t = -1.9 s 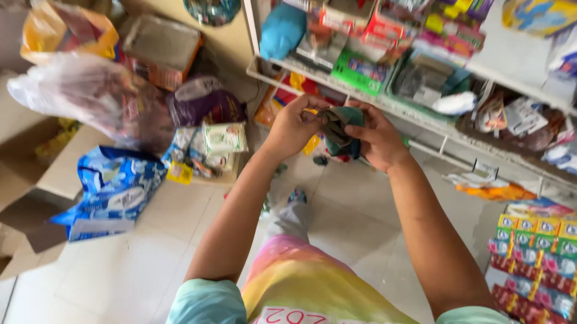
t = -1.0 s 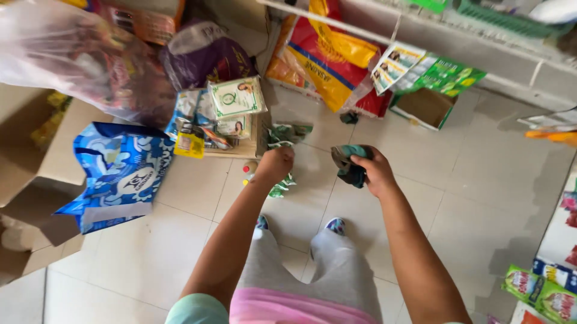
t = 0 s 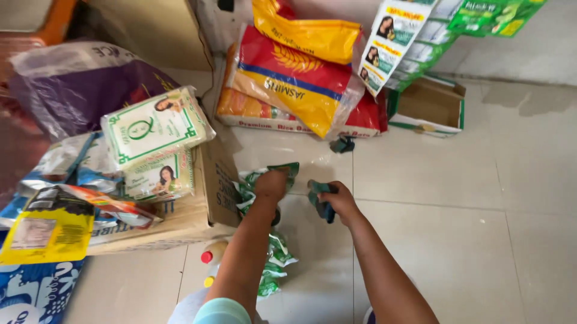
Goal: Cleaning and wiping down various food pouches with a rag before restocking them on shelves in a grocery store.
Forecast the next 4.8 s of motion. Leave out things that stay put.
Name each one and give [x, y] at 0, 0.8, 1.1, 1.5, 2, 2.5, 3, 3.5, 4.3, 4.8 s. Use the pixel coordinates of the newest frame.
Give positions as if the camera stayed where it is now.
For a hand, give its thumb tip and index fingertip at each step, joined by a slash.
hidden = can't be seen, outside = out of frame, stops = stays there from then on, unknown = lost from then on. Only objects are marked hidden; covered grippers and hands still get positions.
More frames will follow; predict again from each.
dark teal rag: [322, 198] outside outside hidden hidden hidden hidden hidden hidden hidden
left hand: [282, 180]/[282, 180] outside unknown
right hand: [319, 196]/[324, 187] outside outside unknown

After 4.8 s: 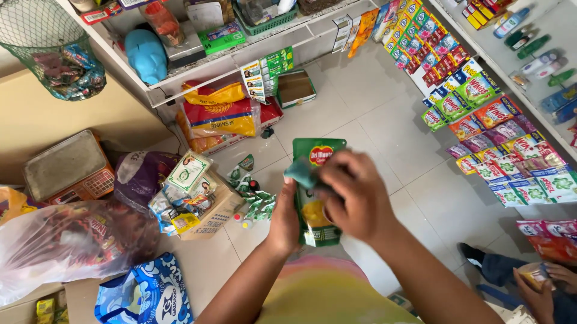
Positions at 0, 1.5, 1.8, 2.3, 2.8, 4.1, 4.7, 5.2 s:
dark teal rag: [308, 178] [318, 152] [311, 203] [309, 206] [332, 150] [313, 187] [301, 223] [315, 196]
green Del Monte pineapple chunks pouch: [317, 193] [324, 185] [319, 176] [313, 168] [331, 189] [318, 181] [311, 175] [329, 186]
left hand: [286, 178]/[323, 177] [294, 166]/[331, 167] [286, 164]/[328, 164] [280, 161]/[319, 158] [297, 169]/[338, 169] [281, 170]/[323, 164] [275, 163]/[317, 160] [293, 172]/[334, 174]
right hand: [325, 187]/[322, 169] [324, 165]/[328, 145] [322, 212]/[322, 195] [316, 224]/[322, 204] [334, 162]/[339, 146] [317, 198]/[314, 179] [312, 238]/[314, 219] [321, 204]/[322, 187]

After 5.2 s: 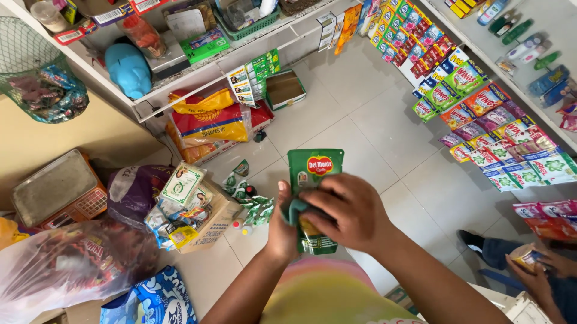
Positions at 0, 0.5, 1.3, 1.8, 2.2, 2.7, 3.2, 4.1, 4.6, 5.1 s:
dark teal rag: [299, 208] [291, 212] [306, 201] [366, 178] [350, 222] [390, 170] [379, 195] [369, 186] [349, 234] [374, 177]
green Del Monte pineapple chunks pouch: [316, 193] [300, 182] [323, 179] [356, 191] [339, 177] [381, 206] [370, 181] [365, 198] [349, 178] [364, 197]
left hand: [278, 183]/[320, 181] [266, 171]/[305, 169] [291, 171]/[332, 174] [318, 171]/[366, 171] [301, 167]/[350, 160] [351, 184]/[394, 192] [333, 166]/[382, 169] [331, 174]/[373, 171] [309, 162]/[355, 161] [333, 175]/[374, 172]
right hand: [307, 215]/[306, 199] [298, 225]/[305, 207] [314, 219]/[320, 199] [365, 190]/[368, 169] [360, 239]/[366, 214] [387, 175]/[391, 154] [385, 203]/[390, 187] [370, 193]/[372, 175] [367, 245]/[363, 228] [373, 187]/[364, 172]

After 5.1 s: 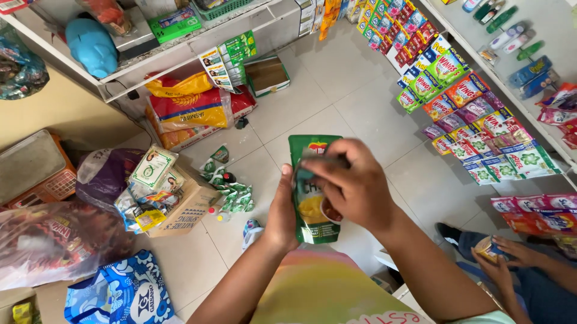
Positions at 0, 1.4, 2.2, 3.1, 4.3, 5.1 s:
dark teal rag: [317, 169] [314, 176] [310, 208] [314, 203] [310, 231] [314, 207]
green Del Monte pineapple chunks pouch: [314, 189] [301, 177] [301, 171] [316, 183] [291, 173] [273, 163]
left hand: [283, 166]/[327, 164] [267, 159]/[315, 153] [266, 162]/[310, 160] [285, 169]/[327, 170] [258, 162]/[299, 154] [249, 146]/[290, 139]
right hand: [318, 180]/[305, 164] [316, 204]/[317, 179] [306, 217]/[313, 188] [314, 208]/[305, 179] [312, 239]/[303, 212] [322, 217]/[303, 193]

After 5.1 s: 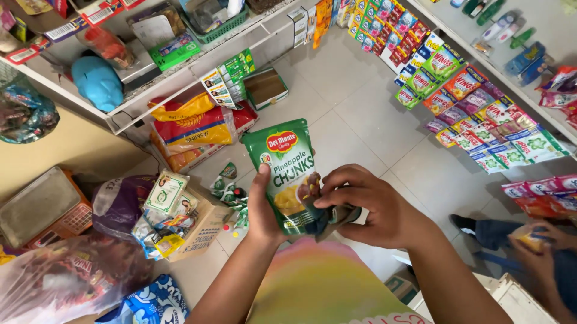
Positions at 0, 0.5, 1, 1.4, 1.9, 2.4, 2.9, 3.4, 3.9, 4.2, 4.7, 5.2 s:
dark teal rag: [332, 216] [323, 168] [324, 163] [319, 187] [324, 183] [350, 172] [326, 198] [334, 194] [346, 176] [324, 198] [336, 167] [321, 175]
green Del Monte pineapple chunks pouch: [286, 177] [287, 177] [293, 178] [276, 170] [286, 178] [309, 197] [286, 180] [297, 180] [307, 193] [287, 180] [312, 197] [298, 185]
left hand: [261, 165]/[299, 152] [275, 170]/[303, 154] [280, 172]/[307, 161] [262, 162]/[292, 148] [277, 173]/[303, 161] [296, 186]/[322, 179] [272, 169]/[303, 166] [280, 166]/[315, 167] [290, 172]/[319, 174] [269, 165]/[301, 164] [294, 174]/[324, 177] [288, 174]/[310, 165]
right hand: [341, 226]/[320, 203] [322, 180]/[321, 154] [324, 171]/[321, 144] [320, 200]/[321, 174] [325, 193]/[328, 165] [344, 184]/[348, 156] [329, 209]/[330, 180] [337, 204]/[340, 177] [342, 187]/[348, 160] [327, 214]/[328, 186] [334, 180]/[337, 151] [327, 187]/[322, 160]

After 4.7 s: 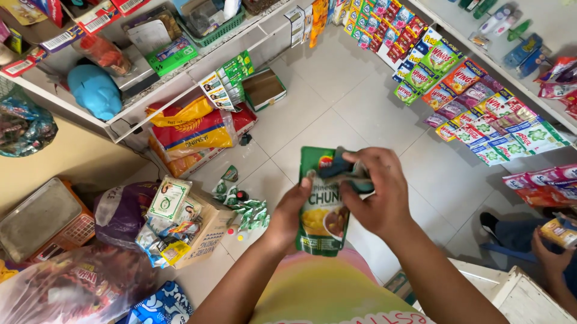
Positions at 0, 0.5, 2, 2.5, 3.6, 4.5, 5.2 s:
dark teal rag: [347, 171] [333, 179] [342, 167] [317, 194] [328, 196] [342, 190] [297, 230]
green Del Monte pineapple chunks pouch: [323, 202] [309, 190] [316, 208] [317, 211] [288, 179] [302, 171] [312, 173]
left hand: [304, 179]/[334, 181] [299, 179]/[320, 169] [322, 216]/[322, 184] [322, 218]/[325, 183] [263, 166]/[289, 157] [273, 177]/[324, 154] [276, 174]/[324, 159]
right hand: [345, 184]/[348, 155] [338, 191]/[334, 165] [348, 180]/[341, 153] [326, 201]/[314, 178] [322, 209]/[326, 178] [336, 204]/[344, 175] [309, 239]/[295, 222]

